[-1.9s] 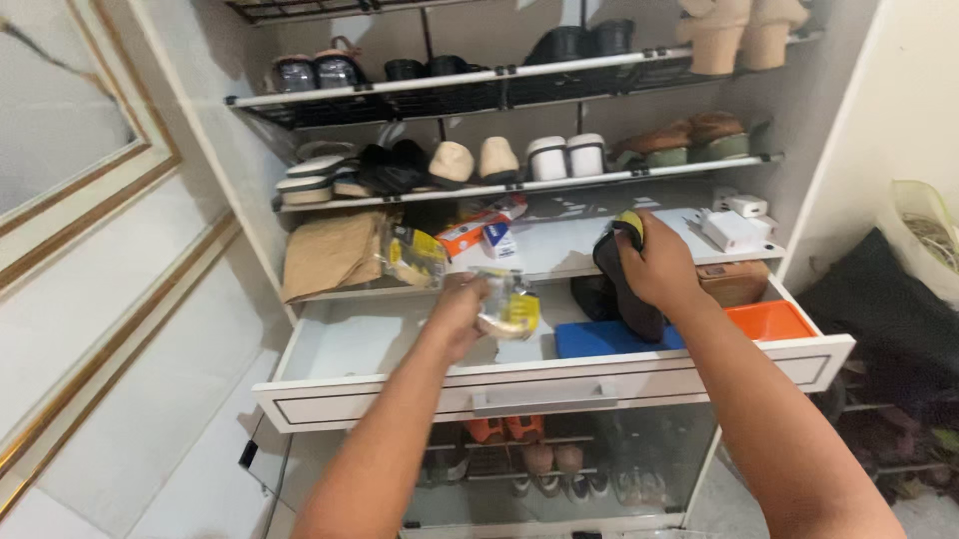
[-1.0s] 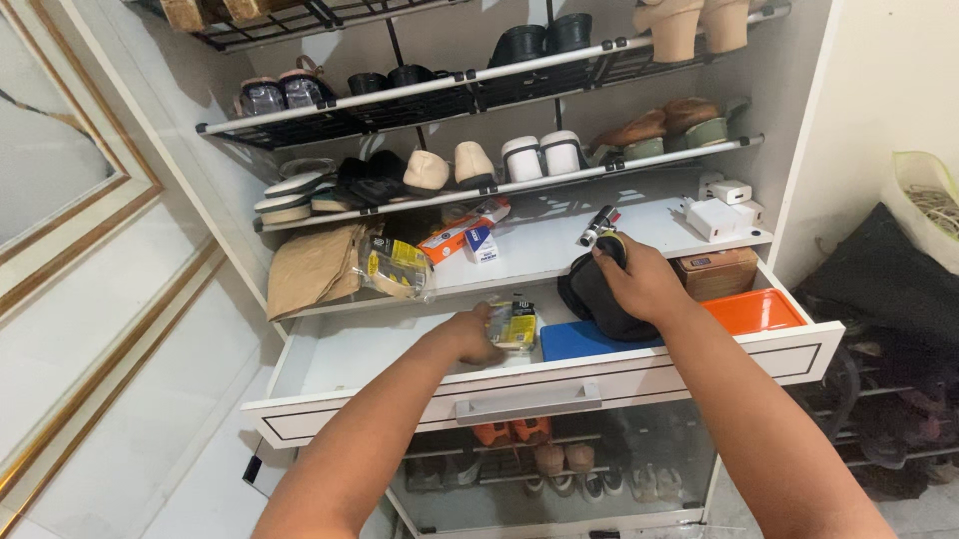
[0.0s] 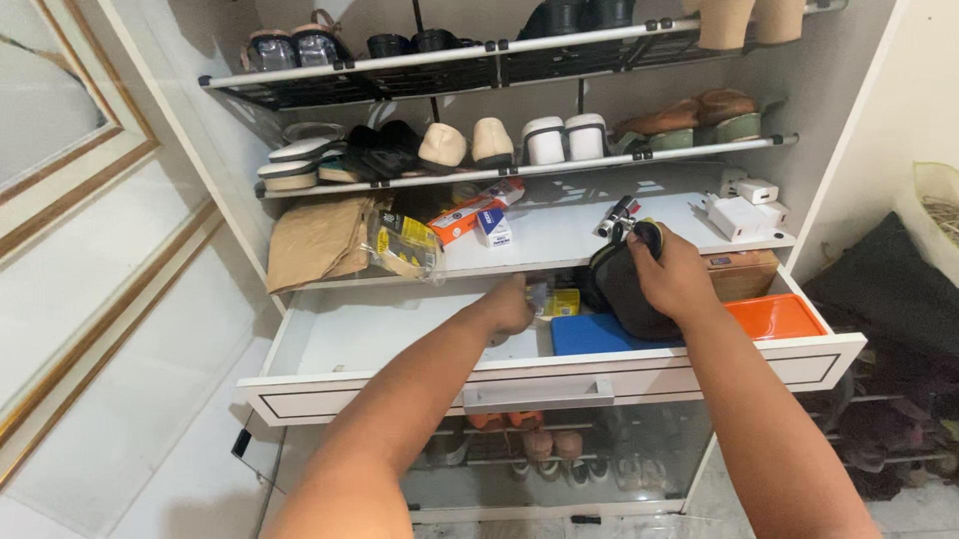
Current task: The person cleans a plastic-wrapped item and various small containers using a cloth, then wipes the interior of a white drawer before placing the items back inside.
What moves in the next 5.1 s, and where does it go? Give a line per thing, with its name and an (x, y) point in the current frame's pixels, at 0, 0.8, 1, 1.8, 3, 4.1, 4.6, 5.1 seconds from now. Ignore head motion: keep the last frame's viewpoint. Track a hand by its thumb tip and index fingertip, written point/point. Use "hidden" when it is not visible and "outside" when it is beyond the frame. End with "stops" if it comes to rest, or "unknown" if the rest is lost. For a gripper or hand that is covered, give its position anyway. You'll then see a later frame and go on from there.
plastic-wrapped tape roll with yellow label: (405, 246) (405, 246) (405, 246) (405, 246) (406, 235) (490, 285) (473, 259) (485, 250)
green and dark gray cloth: (631, 286) (633, 283) (656, 264) (784, 197) (520, 258) (535, 224) (503, 266) (488, 273)
left hand: (533, 306)/(527, 282) (531, 314)/(523, 293) (532, 314)/(517, 299) (587, 235)/(573, 219) (400, 260)/(402, 269) (464, 278)/(494, 264) (475, 270)/(496, 255) (466, 270)/(494, 257)
right hand: (632, 237)/(638, 237) (643, 234)/(652, 229) (681, 215)/(691, 199) (760, 203)/(789, 196) (425, 276)/(437, 255) (505, 273)/(498, 217) (492, 321)/(480, 271) (493, 317)/(475, 277)

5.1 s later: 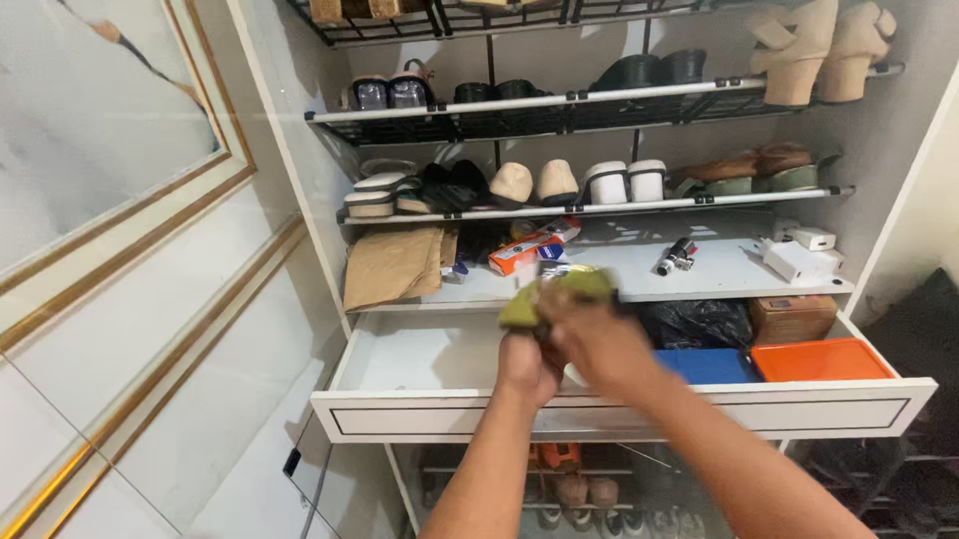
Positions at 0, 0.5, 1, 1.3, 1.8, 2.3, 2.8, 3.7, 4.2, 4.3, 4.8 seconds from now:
plastic-wrapped tape roll with yellow label: (548, 277) (545, 304) (550, 302) (553, 301) (557, 299) (578, 307) (545, 312) (569, 329) (567, 325) (566, 324) (561, 318)
green and dark gray cloth: (554, 296) (590, 247) (544, 295) (560, 288) (579, 315) (639, 283) (599, 272) (554, 275) (545, 286) (558, 262) (541, 278)
left hand: (531, 293)/(556, 284) (532, 298)/(559, 289) (524, 298)/(551, 291) (514, 301)/(541, 289) (544, 300)/(569, 292) (531, 297)/(551, 283) (518, 299)/(548, 287) (548, 307)/(567, 296) (540, 302)/(565, 294) (544, 303)/(576, 298) (528, 299)/(564, 292)
right hand: (558, 336)/(541, 299) (562, 281)/(567, 249) (546, 335)/(535, 296) (548, 347)/(545, 300) (584, 270)/(579, 261) (662, 220)/(665, 220) (560, 312)/(562, 278) (573, 270)/(589, 267) (543, 320)/(546, 302) (567, 280)/(573, 270) (543, 303)/(548, 284)

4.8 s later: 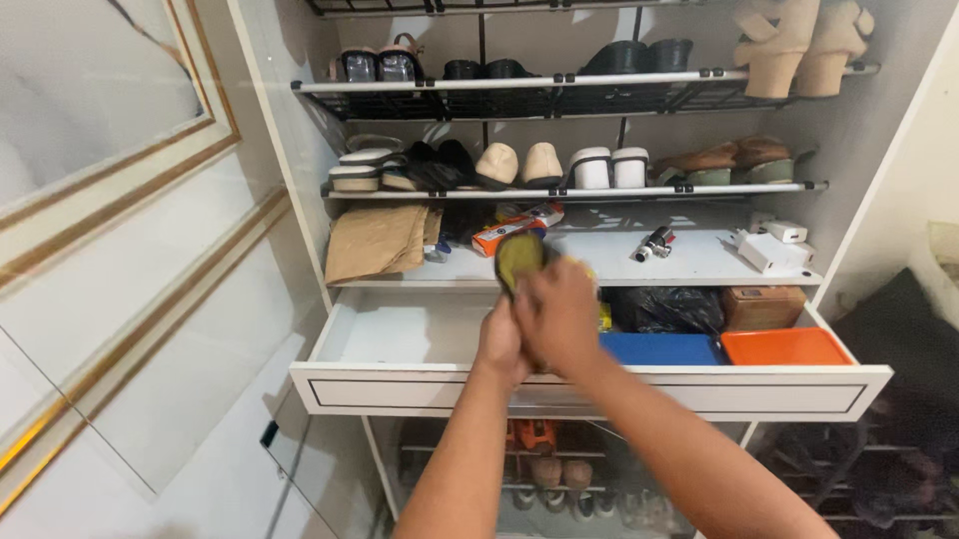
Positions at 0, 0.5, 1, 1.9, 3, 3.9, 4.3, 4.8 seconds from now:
plastic-wrapped tape roll with yellow label: (542, 302) (535, 294) (529, 286) (540, 271) (541, 297) (581, 280) (543, 322) (600, 299)
green and dark gray cloth: (524, 262) (524, 262) (570, 270) (593, 297) (547, 245) (533, 257) (545, 262) (537, 272)
left hand: (511, 284)/(546, 279) (505, 285)/(541, 273) (487, 274)/(535, 260) (490, 275)/(527, 252) (520, 275)/(536, 260) (522, 282)/(535, 262) (523, 289)/(541, 272) (533, 293)/(549, 289)
right hand: (525, 286)/(531, 268) (520, 290)/(520, 273) (576, 286)/(589, 266) (589, 300)/(592, 294) (547, 278)/(538, 240) (537, 308)/(539, 272) (552, 301)/(548, 255) (545, 308)/(535, 276)

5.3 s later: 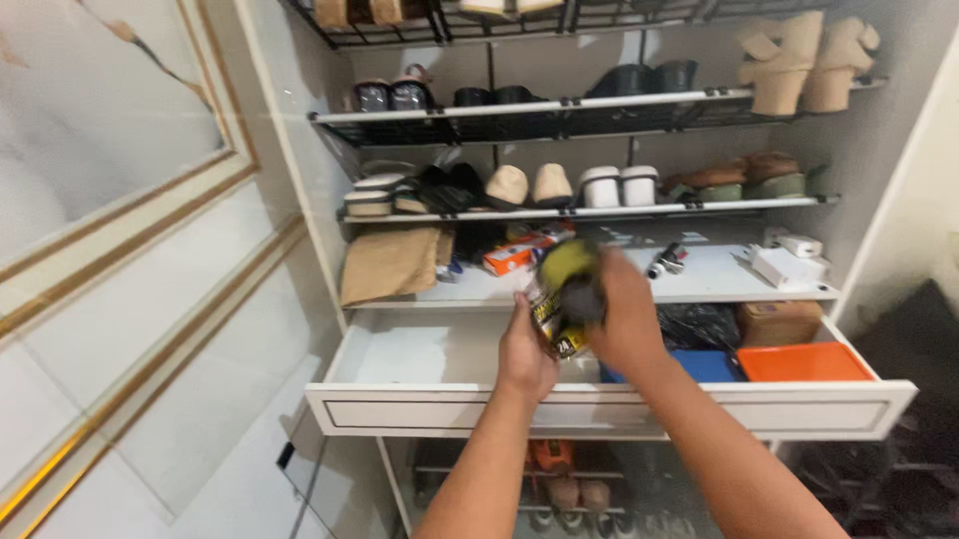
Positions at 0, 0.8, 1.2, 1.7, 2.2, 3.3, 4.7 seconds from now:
plastic-wrapped tape roll with yellow label: (554, 323) (534, 263) (527, 271) (517, 270) (508, 269) (542, 288) (547, 279)
green and dark gray cloth: (571, 281) (575, 296) (583, 308) (513, 258) (527, 311) (574, 268) (601, 264)
left hand: (517, 295)/(554, 280) (490, 284)/(526, 255) (476, 290)/(520, 258) (495, 294)/(533, 277) (456, 290)/(503, 269) (508, 291)/(543, 266) (510, 281)/(548, 260)
right hand: (580, 315)/(580, 279) (569, 307)/(602, 271) (573, 334)/(589, 292) (517, 303)/(509, 271) (516, 348)/(520, 304) (566, 309)/(563, 266) (578, 298)/(605, 255)

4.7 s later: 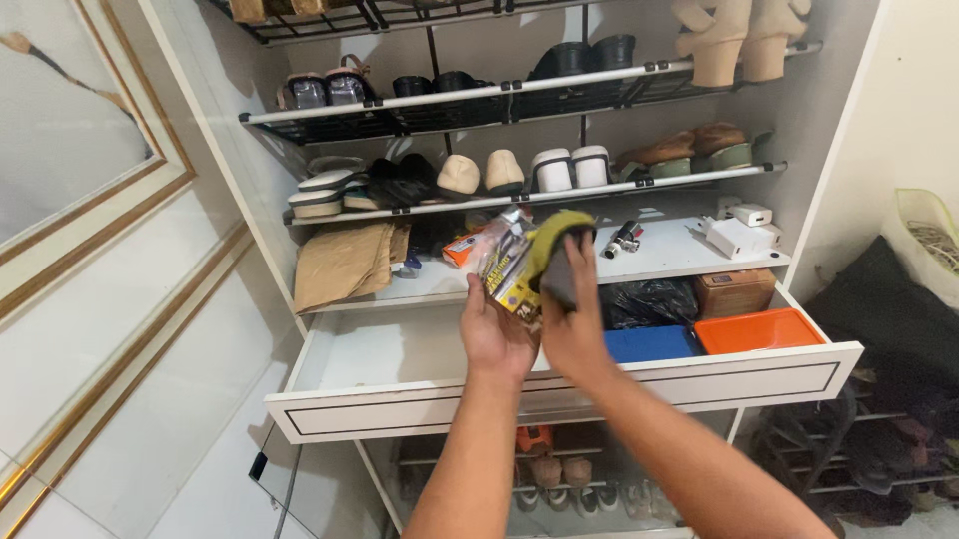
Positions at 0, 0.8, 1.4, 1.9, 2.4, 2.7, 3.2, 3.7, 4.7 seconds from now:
plastic-wrapped tape roll with yellow label: (509, 273) (508, 255) (528, 280) (520, 289) (513, 298) (512, 297) (509, 294) (507, 291) hidden
green and dark gray cloth: (560, 255) (549, 270) (615, 271) (520, 270) (555, 255) (538, 275) (535, 266) (556, 244) (518, 259)
left hand: (471, 277)/(510, 252) (478, 267)/(522, 241) (475, 273)/(501, 248) (477, 275)/(528, 265) (477, 279)/(525, 259) (472, 274)/(530, 258) (479, 270)/(525, 261) (475, 267)/(525, 254) (471, 267)/(519, 254)
right hand: (539, 291)/(564, 246) (520, 304)/(550, 252) (639, 246)/(615, 252) (513, 311)/(510, 286) (522, 298)/(516, 280) (527, 312)/(527, 278) (520, 303)/(512, 283) (508, 307)/(501, 277) (506, 305)/(493, 270)

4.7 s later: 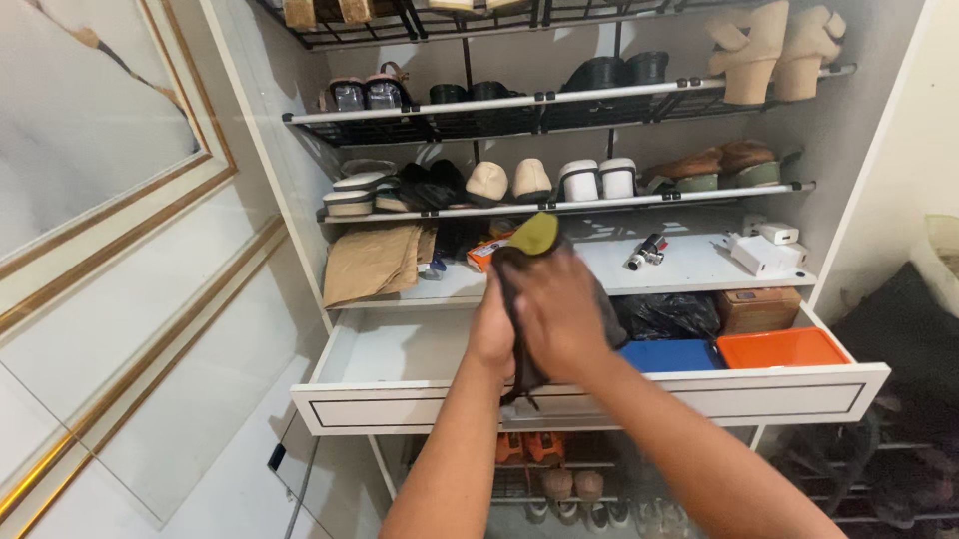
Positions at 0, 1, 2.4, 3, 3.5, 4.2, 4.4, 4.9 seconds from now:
plastic-wrapped tape roll with yellow label: hidden (536, 280) (497, 269) (510, 277) (518, 282) (553, 271) (507, 275) (540, 265)
green and dark gray cloth: (536, 262) (572, 325) (543, 284) (542, 288) (556, 265) (517, 265) (545, 271) (582, 297)
left hand: (489, 269)/(536, 258) (534, 284)/(528, 258) (491, 262)/(501, 242) (534, 286)/(516, 253) (501, 277)/(514, 257) (489, 274)/(524, 260) (461, 270)/(507, 245) (498, 261)/(515, 245)
right hand: (523, 306)/(512, 272) (600, 289)/(573, 291) (549, 332)/(544, 298) (549, 258)/(556, 251) (564, 286)/(580, 253) (522, 302)/(518, 275) (542, 303)/(533, 282) (566, 285)/(577, 272)

